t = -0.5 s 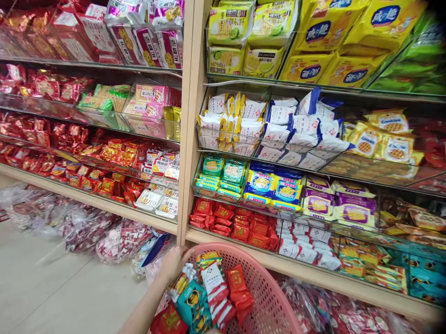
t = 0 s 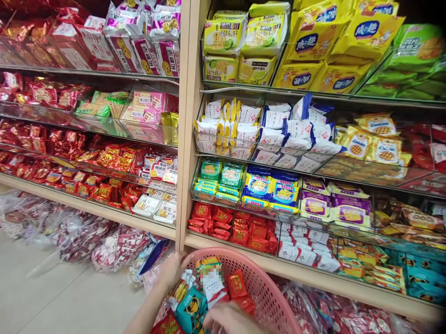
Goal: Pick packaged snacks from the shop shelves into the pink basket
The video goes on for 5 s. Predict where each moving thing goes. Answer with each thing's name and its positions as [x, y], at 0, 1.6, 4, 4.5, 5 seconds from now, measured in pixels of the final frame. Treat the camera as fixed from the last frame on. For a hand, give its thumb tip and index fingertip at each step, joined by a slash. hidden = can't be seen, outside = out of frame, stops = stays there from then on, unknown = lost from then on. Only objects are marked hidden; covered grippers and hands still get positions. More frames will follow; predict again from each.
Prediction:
pink plastic basket: [226, 304] [226, 298] [229, 311] [229, 309] [224, 286]
right hand: outside [214, 172]/[209, 166] unknown

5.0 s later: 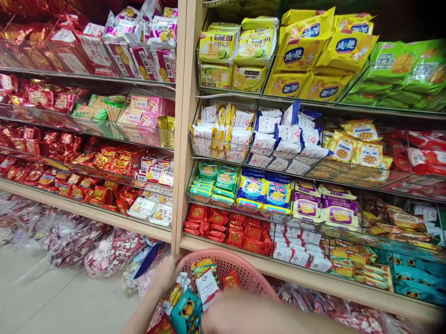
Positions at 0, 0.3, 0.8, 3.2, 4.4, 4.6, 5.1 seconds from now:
pink plastic basket: [220, 288] [221, 304] [221, 307] [222, 326] [224, 311] [223, 307] [220, 297]
second bunch of green cracker packets: [226, 177] [226, 177] [227, 176] outside hidden hidden hidden
right hand: [205, 312]/[210, 313] [220, 188]/[217, 185] [222, 182]/[220, 169] outside unknown

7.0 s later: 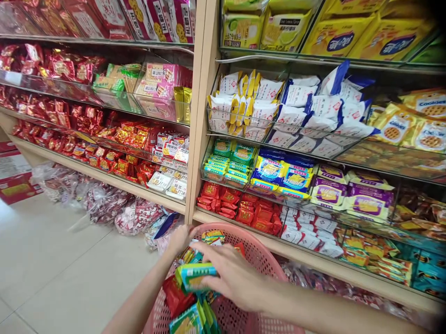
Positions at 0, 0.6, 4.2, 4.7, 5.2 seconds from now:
pink plastic basket: [220, 297] [224, 283] [232, 274] [236, 271] [233, 265]
third bunch of green cracker packets: [197, 276] [189, 313] hidden hidden hidden
left hand: [199, 227]/[193, 236] [198, 226]/[193, 237] [216, 225]/[207, 234] stops
right hand: [204, 281]/[191, 248] outside/[177, 291] unknown

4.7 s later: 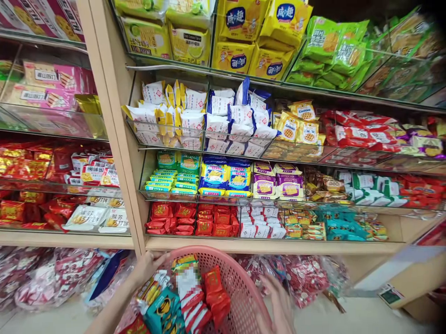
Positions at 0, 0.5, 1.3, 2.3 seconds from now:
pink plastic basket: [199, 302] [198, 294] [198, 299] [198, 317]
right hand: [260, 301]/[261, 278] [218, 191]/[216, 171] [212, 185]/[213, 166] [217, 186]/[209, 176]

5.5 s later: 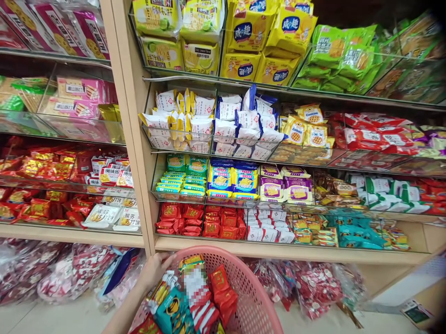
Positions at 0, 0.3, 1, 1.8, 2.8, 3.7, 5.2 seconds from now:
pink plastic basket: [206, 302] [203, 299] [207, 296] [207, 297] [208, 297] [207, 299] outside
blue and yellow cracker packet: [245, 179] [245, 179] [245, 179] [245, 179] [245, 179] [245, 179] outside

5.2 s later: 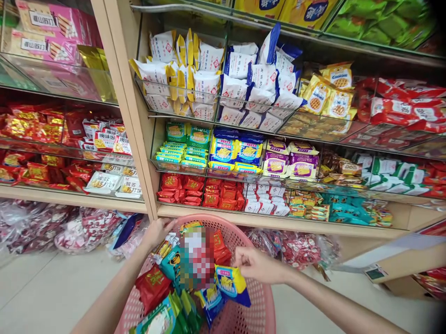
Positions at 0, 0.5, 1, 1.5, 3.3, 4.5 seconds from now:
pink plastic basket: [197, 289] [198, 289] [199, 286] [199, 287] [203, 262] [204, 257]
bunch of blue and yellow cracker packets: [210, 301] [204, 291] hidden hidden hidden hidden
blue and yellow cracker packet: [232, 284] [216, 305] [212, 300] [213, 298] [213, 281] [214, 274]
right hand: [242, 274]/[241, 267] [223, 283]/[221, 278] [220, 277]/[217, 274] [224, 283]/[221, 276] [224, 269]/[221, 269] [239, 146]/[235, 146]

